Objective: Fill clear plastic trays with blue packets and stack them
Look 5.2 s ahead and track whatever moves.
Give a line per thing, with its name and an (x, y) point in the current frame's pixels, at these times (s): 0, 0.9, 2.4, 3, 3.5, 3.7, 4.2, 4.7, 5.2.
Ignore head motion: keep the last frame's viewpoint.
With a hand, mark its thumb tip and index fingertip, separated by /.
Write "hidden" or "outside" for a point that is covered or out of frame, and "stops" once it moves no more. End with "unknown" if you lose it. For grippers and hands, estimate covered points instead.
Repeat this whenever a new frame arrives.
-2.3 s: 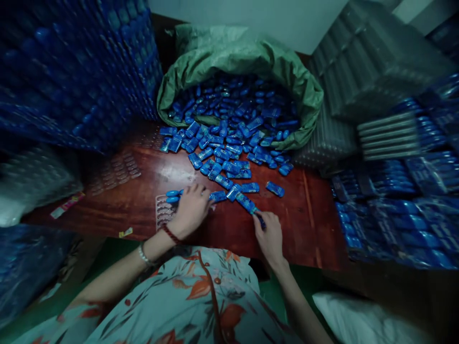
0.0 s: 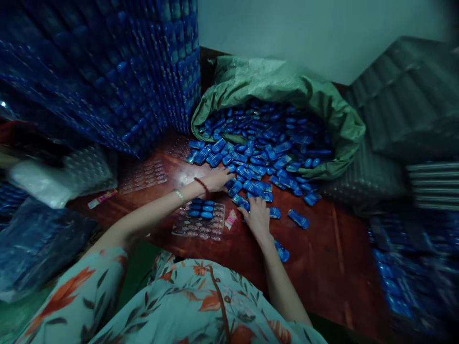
clear plastic tray: (199, 220) (199, 220) (199, 220) (199, 220) (199, 220) (199, 220) (199, 220) (200, 207) (199, 209)
blue packet: (240, 202) (203, 211) (206, 202) stops
blue packet: (230, 183) (218, 187) (194, 219) (196, 211) hidden hidden hidden hidden hidden
blue packet: hidden (252, 216) (230, 223) (207, 216) (208, 203) stops
blue packet: hidden hidden hidden (213, 173) (211, 169) (210, 167) (186, 218) (194, 215) (197, 212)
blue packet: hidden hidden hidden hidden hidden (252, 186) (225, 222) (220, 228) (205, 217)
left hand: (227, 188)/(233, 179) (217, 192)/(222, 186) (189, 223)/(196, 217) (191, 217)/(199, 211) (214, 176)/(221, 177) (209, 171)/(214, 168) (179, 224)/(185, 218) (192, 221)/(201, 216) (178, 193)/(182, 188)
right hand: (242, 204)/(247, 201) (206, 225)/(200, 225) (234, 226)/(237, 220) (208, 230)/(202, 226) (236, 208)/(237, 196) (250, 189)/(254, 178) (229, 225)/(227, 215) (226, 227)/(228, 219) (213, 227)/(200, 222)

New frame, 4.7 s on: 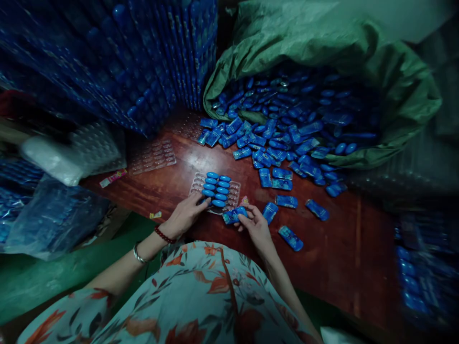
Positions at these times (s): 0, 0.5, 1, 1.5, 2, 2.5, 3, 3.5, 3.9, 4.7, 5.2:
clear plastic tray: (214, 194) (212, 196) (215, 191) (218, 189) (216, 190) (220, 186) stops
blue packet: (235, 216) (219, 203) stops
blue packet: hidden (213, 138) (216, 133) (178, 204) (205, 203) (210, 199) stops
blue packet: (270, 212) (270, 212) (270, 212) (270, 212) (270, 212) (271, 210) (277, 205) (279, 195) (242, 170) (238, 173) (238, 173)
blue packet: (265, 178) (265, 178) (265, 178) (265, 178) (265, 178) (265, 178) (263, 165) (262, 198) (196, 161) (200, 166) (200, 166)
left hand: (203, 206)/(213, 201) (189, 176)/(193, 171) (214, 140)/(218, 130) (180, 203)/(179, 196) (198, 207)/(208, 204) (201, 205)/(210, 194) (276, 181)/(272, 170) (256, 198)/(264, 188) (198, 161)/(199, 158) (212, 160)/(216, 149) (212, 139)/(213, 134)
right hand: (239, 214)/(241, 206) (225, 214)/(212, 208) (224, 212)/(213, 202) (231, 212)/(231, 200) (239, 213)/(235, 204) (268, 211)/(278, 204) (274, 207)/(276, 201) (282, 191)/(282, 184) (245, 173)/(238, 168) (250, 157)/(244, 153) (264, 172)/(263, 165)

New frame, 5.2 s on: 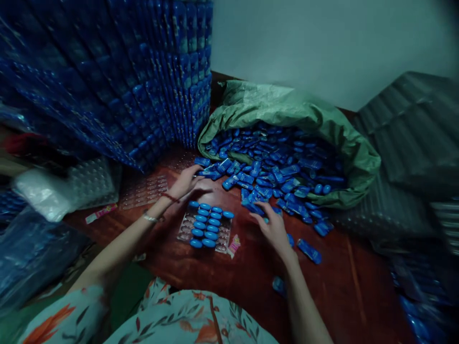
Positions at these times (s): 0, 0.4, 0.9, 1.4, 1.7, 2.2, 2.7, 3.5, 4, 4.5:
blue packet: (203, 173) (178, 209) (189, 210) stops
blue packet: (256, 209) (234, 222) (222, 217) stops
blue packet: hidden hidden hidden hidden (197, 169) (197, 184) (184, 189) (181, 218) (186, 215) (188, 218)
blue packet: hidden hidden hidden hidden (252, 200) (246, 233) (226, 232) (217, 227) (224, 221) (224, 228)
left hand: (203, 178)/(204, 174) (177, 211)/(176, 207) (186, 215)/(193, 217) (184, 207)/(191, 203) (200, 174)/(201, 165) (198, 188)/(200, 178) (188, 192)/(187, 186) (179, 221)/(187, 216) (182, 224)/(189, 221) (227, 187)/(230, 182)
right hand: (250, 212)/(249, 204) (237, 226)/(235, 220) (226, 224)/(220, 223) (239, 217)/(237, 208) (253, 205)/(253, 194) (248, 234)/(248, 220) (232, 230)/(224, 223) (230, 233)/(219, 222) (236, 226)/(227, 215) (249, 215)/(238, 204)

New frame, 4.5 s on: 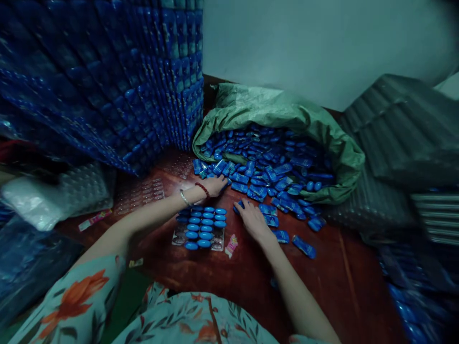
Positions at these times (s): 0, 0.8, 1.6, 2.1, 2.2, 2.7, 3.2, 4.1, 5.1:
blue packet: (224, 181) (160, 224) (189, 226) hidden hidden hidden (192, 221) stops
blue packet: (239, 206) (220, 233) (226, 238) stops
blue packet: hidden hidden (267, 209) (267, 209) (268, 209) (267, 208) (168, 218) (188, 230) (190, 225)
blue packet: (271, 221) (271, 221) (271, 221) (267, 220) (265, 221) (271, 239) (242, 243) (228, 248) (225, 240)
blue packet: (281, 236) (281, 236) (281, 236) (281, 236) (281, 236) (281, 236) (281, 236) (281, 236) (276, 253)
left hand: (223, 188)/(226, 182) (158, 227)/(157, 221) (187, 236)/(192, 236) (245, 210)/(244, 210) (259, 208)/(258, 206) (261, 204)/(266, 204) (167, 220)/(166, 212) (180, 238)/(192, 229) (189, 226)/(196, 218)
right hand: (245, 214)/(235, 204) (230, 237)/(220, 229) (226, 246)/(220, 238) (266, 217)/(276, 217) (261, 218)/(270, 219) (276, 238)/(275, 234) (244, 240)/(248, 226) (239, 259)/(230, 247) (276, 257)/(272, 242)

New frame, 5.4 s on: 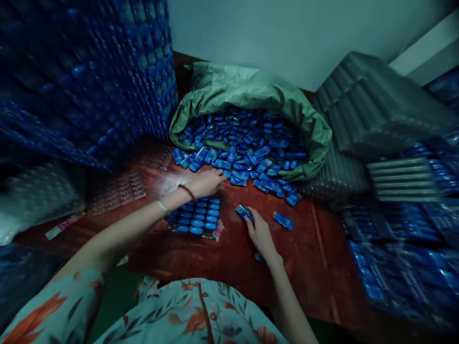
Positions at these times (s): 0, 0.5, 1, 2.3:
clear plastic tray: (194, 215) (194, 215) (194, 215) (185, 209)
blue packet: (244, 213) (231, 232) (208, 235) hidden
blue packet: (224, 174) (225, 170) (144, 217) hidden
left hand: (220, 186)/(222, 184) (221, 175)/(222, 172) (146, 219)/(138, 209) (171, 226)/(165, 204)
right hand: (247, 219)/(245, 210) (236, 235)/(236, 228) (220, 240)/(208, 236) (179, 213)/(186, 192)

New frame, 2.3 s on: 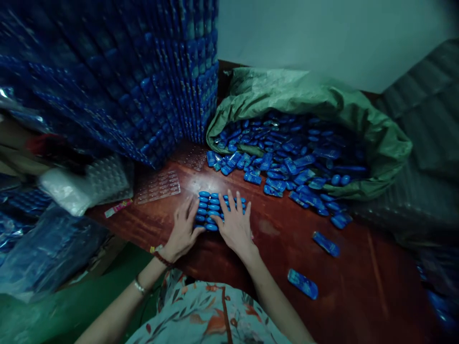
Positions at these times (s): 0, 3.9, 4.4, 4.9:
clear plastic tray: (219, 211) outside outside outside
left hand: (204, 225)/(201, 203) outside outside outside

